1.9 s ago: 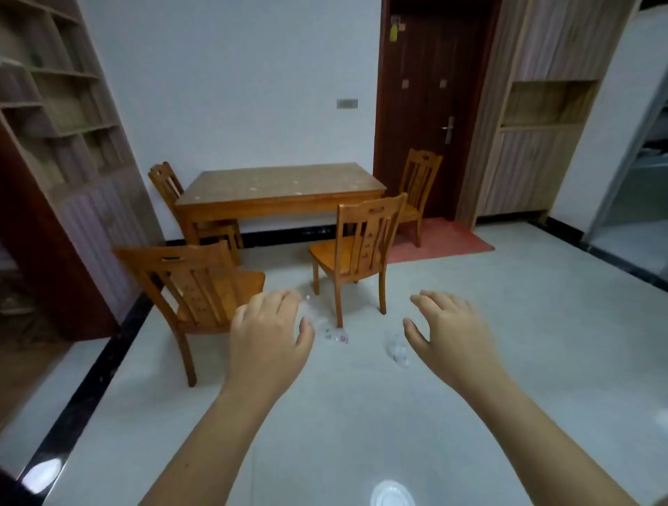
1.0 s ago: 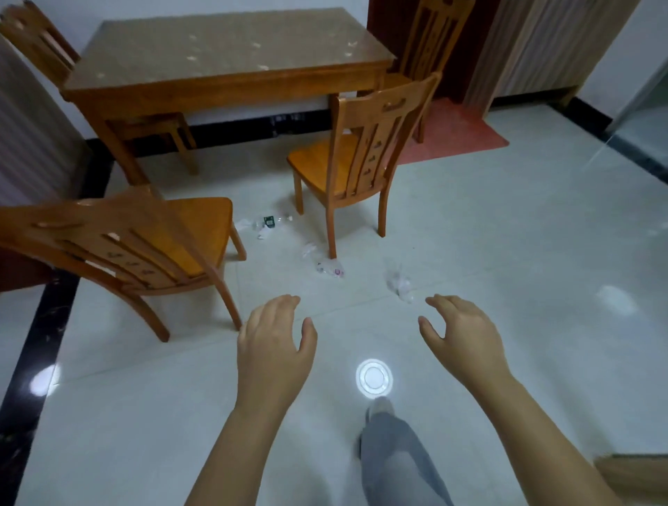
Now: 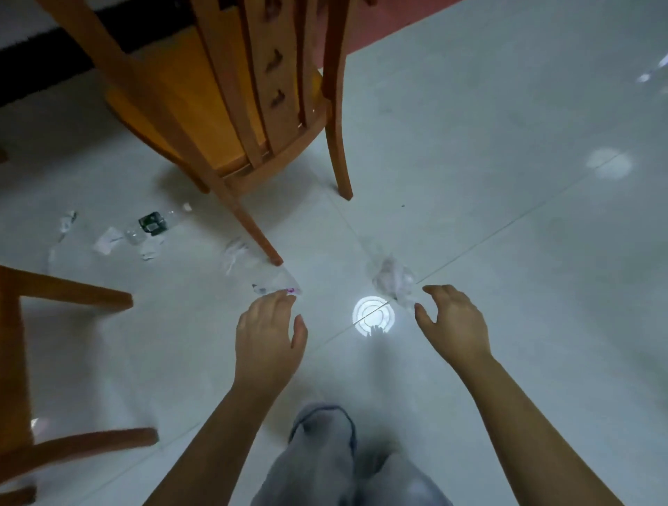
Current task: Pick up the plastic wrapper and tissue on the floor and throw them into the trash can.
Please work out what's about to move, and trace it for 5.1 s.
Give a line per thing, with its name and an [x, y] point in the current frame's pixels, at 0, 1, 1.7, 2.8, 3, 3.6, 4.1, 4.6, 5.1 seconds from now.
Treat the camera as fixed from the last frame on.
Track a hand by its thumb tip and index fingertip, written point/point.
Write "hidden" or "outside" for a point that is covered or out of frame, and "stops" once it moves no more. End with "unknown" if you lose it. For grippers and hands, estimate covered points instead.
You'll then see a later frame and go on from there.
clear crumpled plastic bag: [392, 279] [387, 278] [327, 271] [317, 283] [314, 284] [278, 381] hidden hidden hidden
plastic wrapper with pink label: [277, 285] [277, 285] [281, 284] [269, 308] [253, 319] outside hidden hidden hidden
left hand: [300, 316]/[289, 305] [291, 302]/[287, 293] [280, 296]/[279, 284] [258, 309]/[252, 314] [238, 324]/[230, 328] outside unknown
right hand: [420, 305]/[427, 288] [387, 286]/[388, 282] [332, 267]/[331, 268] [320, 281]/[318, 281] [317, 284]/[315, 285] [296, 426]/[287, 440] unknown

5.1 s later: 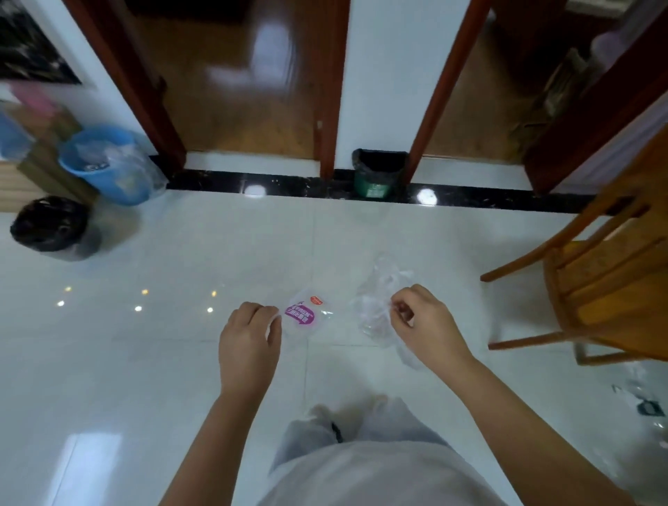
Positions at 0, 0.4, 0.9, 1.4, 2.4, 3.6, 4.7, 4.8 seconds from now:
clear crumpled plastic bag: [382, 303] [361, 222] [403, 131] [387, 88] [389, 114] hidden hidden hidden
plastic wrapper with pink label: [300, 315] [299, 236] [339, 122] [345, 61] [371, 77] [388, 135] [404, 82] [404, 82]
left hand: [271, 319]/[272, 316] [275, 242]/[275, 238] [318, 127]/[319, 121] [333, 67]/[332, 60] [362, 77]/[360, 79] [378, 139]/[375, 139] [412, 86]/[413, 97] [424, 91]/[426, 103]
right hand: [393, 311]/[394, 308] [373, 221]/[374, 221] [412, 135]/[411, 137] [393, 86]/[393, 88] [396, 115]/[397, 115] [404, 144]/[408, 143] [423, 131]/[438, 130] [429, 138]/[445, 137]

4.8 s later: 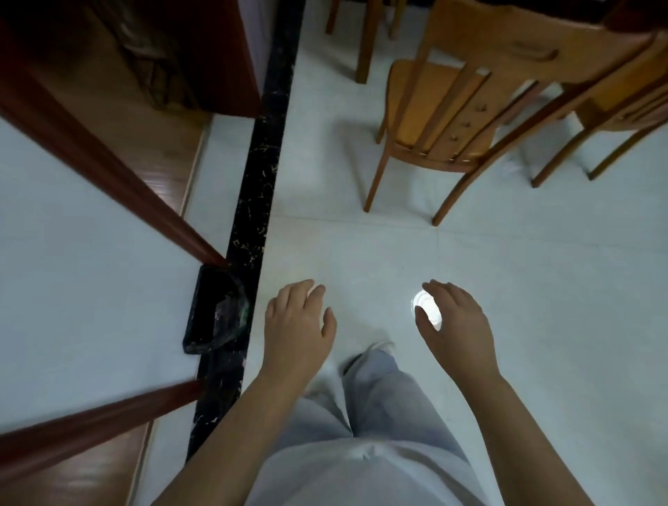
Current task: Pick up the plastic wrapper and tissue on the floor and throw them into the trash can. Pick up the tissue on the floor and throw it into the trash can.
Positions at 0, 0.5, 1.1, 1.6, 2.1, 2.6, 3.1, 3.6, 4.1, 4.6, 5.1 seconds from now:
crumpled white tissue: hidden [510, 167] [510, 167] [510, 167] [510, 167] [510, 167] [510, 167] [505, 169] [502, 160] [502, 138] [501, 142]
left hand: [326, 309]/[320, 298] [575, 244]/[553, 235] outside outside [648, 36]/[634, 34] [528, 100]/[517, 101] [497, 129]/[489, 129] [492, 136]/[486, 135] [490, 138]/[484, 138] [472, 139]/[468, 135] [472, 142]/[468, 142]
right hand: [419, 314]/[426, 290] [638, 290]/[658, 270] outside outside outside [556, 120]/[556, 116] [516, 157]/[517, 152] [507, 167]/[508, 162] [510, 156]/[509, 156] [511, 133]/[510, 132] [509, 138]/[509, 137]

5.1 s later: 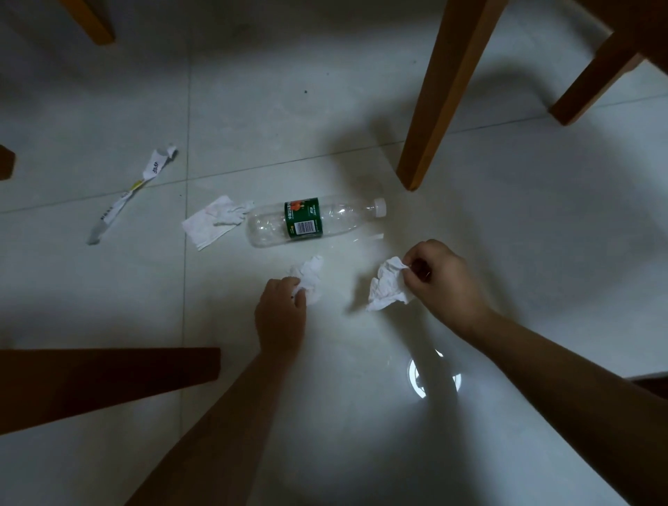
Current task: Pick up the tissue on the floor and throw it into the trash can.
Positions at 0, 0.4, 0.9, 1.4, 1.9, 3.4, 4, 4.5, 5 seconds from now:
crumpled white tissue: [388, 284] [385, 290] [391, 324] hidden hidden hidden hidden hidden hidden
crumpled white tissue: [308, 278] [321, 293] [308, 321] hidden hidden hidden hidden hidden hidden
left hand: [301, 294]/[297, 289] [307, 298]/[306, 294] [273, 337]/[280, 326] unknown
right hand: [410, 270]/[407, 266] [409, 283]/[406, 279] [433, 300]/[440, 291] unknown

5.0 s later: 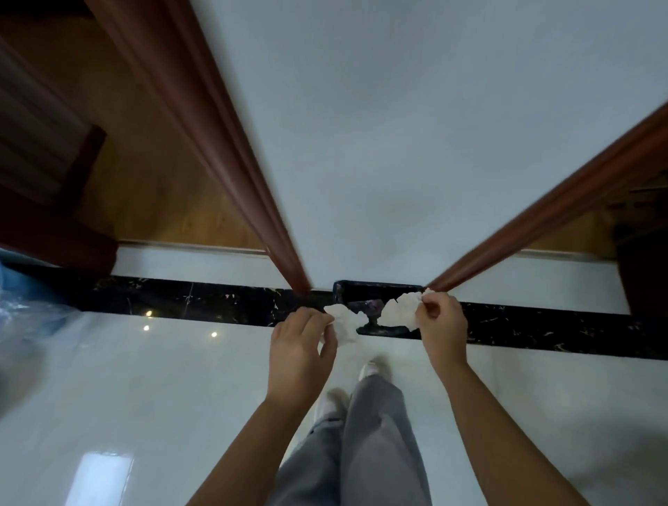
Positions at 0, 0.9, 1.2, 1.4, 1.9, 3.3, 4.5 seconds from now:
crumpled white tissue: [402, 311] [403, 326] [413, 334] [413, 334] [413, 334] [412, 341] [377, 313]
crumpled white tissue: [345, 322] [356, 310] [375, 306] [385, 305] [390, 305] [391, 319] [391, 319]
left hand: [326, 324]/[329, 323] [344, 310]/[345, 312] [365, 306]/[364, 307] [377, 304]/[374, 305] [379, 315]/[378, 303] [382, 322]/[379, 313] [379, 318]/[374, 307]
right hand: [424, 304]/[421, 300] [422, 301]/[423, 291] [436, 311]/[439, 297] [438, 320]/[442, 307] [435, 332]/[440, 318] [418, 347]/[417, 346] [432, 333]/[439, 321]

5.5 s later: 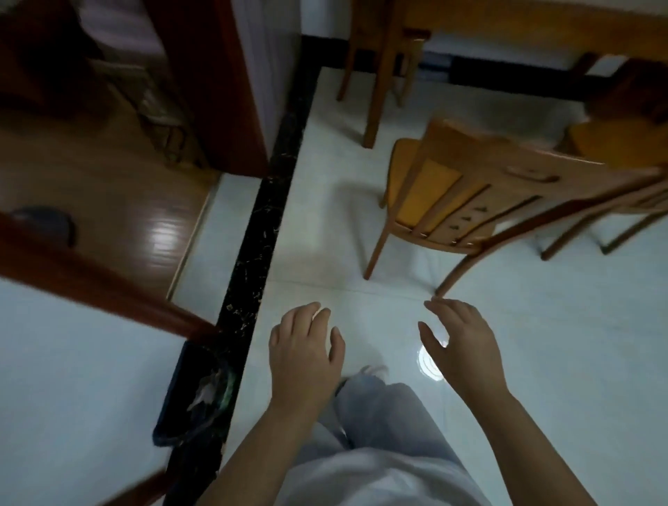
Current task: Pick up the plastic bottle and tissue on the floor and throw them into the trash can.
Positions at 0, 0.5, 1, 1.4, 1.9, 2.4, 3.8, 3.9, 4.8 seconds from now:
clear plastic bottle with green label: hidden hidden [483, 190] [483, 190] [483, 190] [483, 190] [480, 188] [481, 189] [499, 171]
left hand: [333, 326]/[328, 316] [587, 307]/[562, 300] outside outside outside [581, 87]/[566, 92] [455, 186]/[451, 183] [457, 183]/[452, 182] [459, 179]/[458, 181]
right hand: [420, 327]/[426, 306] [649, 355]/outside outside outside outside [598, 91]/[592, 92] [481, 191]/[476, 183] [481, 193]/[476, 185] [494, 175]/[497, 168]

